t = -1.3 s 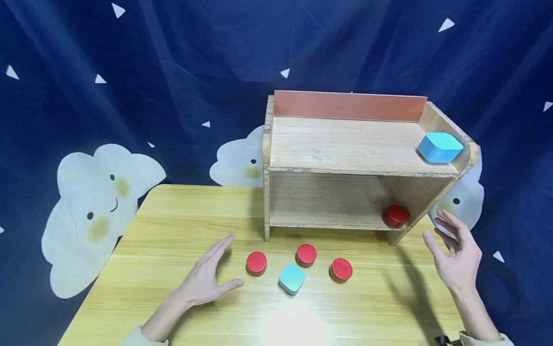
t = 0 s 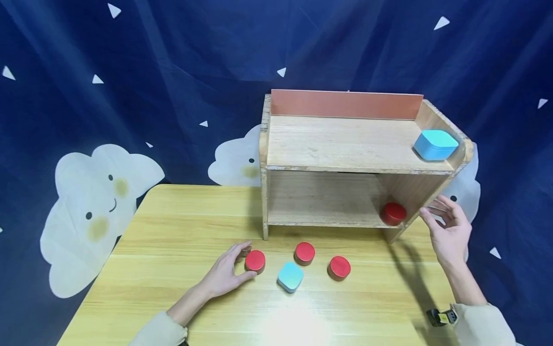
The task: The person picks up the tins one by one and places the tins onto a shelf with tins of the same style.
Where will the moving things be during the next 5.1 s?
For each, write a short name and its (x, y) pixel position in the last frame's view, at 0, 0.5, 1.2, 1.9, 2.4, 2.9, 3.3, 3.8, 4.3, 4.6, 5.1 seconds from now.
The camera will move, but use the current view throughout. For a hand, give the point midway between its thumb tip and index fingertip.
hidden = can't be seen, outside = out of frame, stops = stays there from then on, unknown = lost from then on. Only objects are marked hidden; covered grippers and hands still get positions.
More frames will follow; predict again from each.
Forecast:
round red tin: (255, 261) (256, 262) (257, 263) (270, 262) (284, 255) (302, 242) (317, 230) (336, 221) (355, 218) (366, 216) (370, 213)
left hand: (252, 259) (255, 262) (257, 266) (270, 265) (285, 259) (303, 245) (319, 233) (338, 224) (357, 219) (368, 218) (372, 215)

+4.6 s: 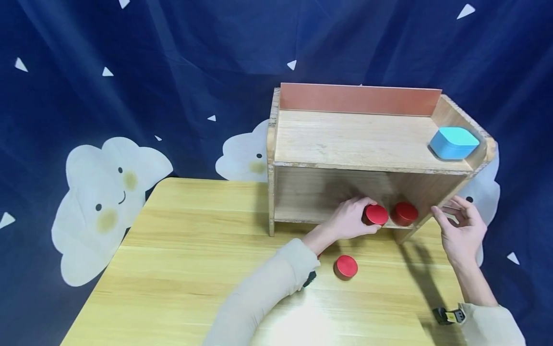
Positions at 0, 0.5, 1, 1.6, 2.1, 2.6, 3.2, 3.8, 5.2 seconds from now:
left hand: (378, 217) (382, 214) (383, 211) (376, 213) (372, 219) (351, 231) (318, 254) (301, 275) (295, 278)

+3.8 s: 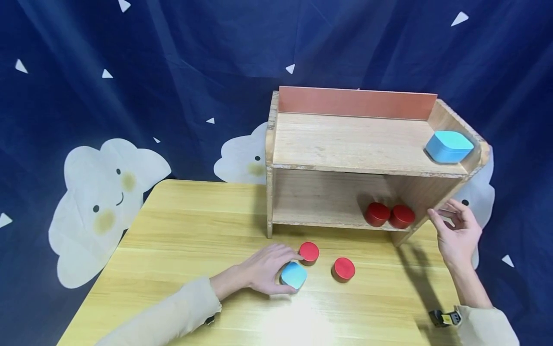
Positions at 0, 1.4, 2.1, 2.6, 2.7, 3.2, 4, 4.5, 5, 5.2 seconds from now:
light blue square tin: (294, 277) (293, 279) (297, 281) (304, 274) (307, 272) (325, 259) (358, 238) (378, 223) (402, 199) (412, 188)
left hand: (299, 277) (292, 280) (297, 282) (303, 277) (306, 275) (323, 263) (356, 241) (378, 224) (401, 201) (411, 188)

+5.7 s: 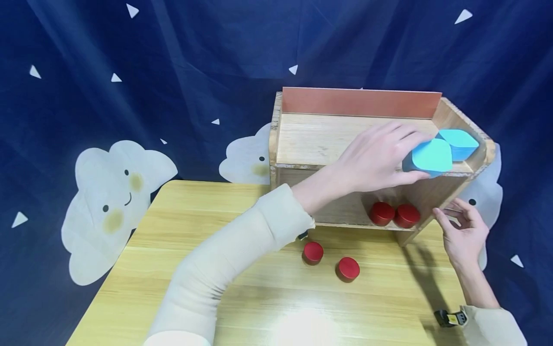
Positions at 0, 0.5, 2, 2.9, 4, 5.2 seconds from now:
light blue square tin: (429, 158) (413, 148) (425, 147) stops
left hand: (433, 156) (416, 146) (430, 142) (428, 159) (392, 216) (334, 248)

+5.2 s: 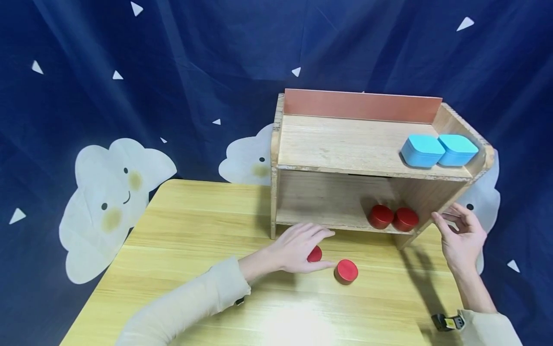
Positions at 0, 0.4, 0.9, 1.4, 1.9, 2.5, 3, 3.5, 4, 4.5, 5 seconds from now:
round red tin: (313, 254) (313, 254) (313, 254) (313, 254) (313, 255) (313, 257) (316, 257) (323, 255) (332, 252) (339, 242) (347, 232)
left hand: (333, 250) (322, 255) (317, 256) (315, 256) (316, 257) (315, 258) (319, 259) (326, 258) (335, 254) (343, 245) (351, 234)

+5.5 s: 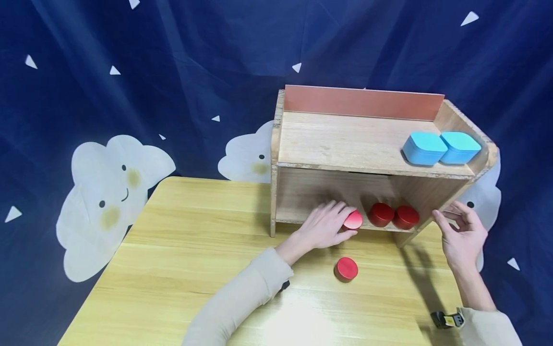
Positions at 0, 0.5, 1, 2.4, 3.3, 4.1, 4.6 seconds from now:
left hand: (355, 222) (360, 220) (362, 216) (360, 215) (357, 226) (355, 257) (354, 272)

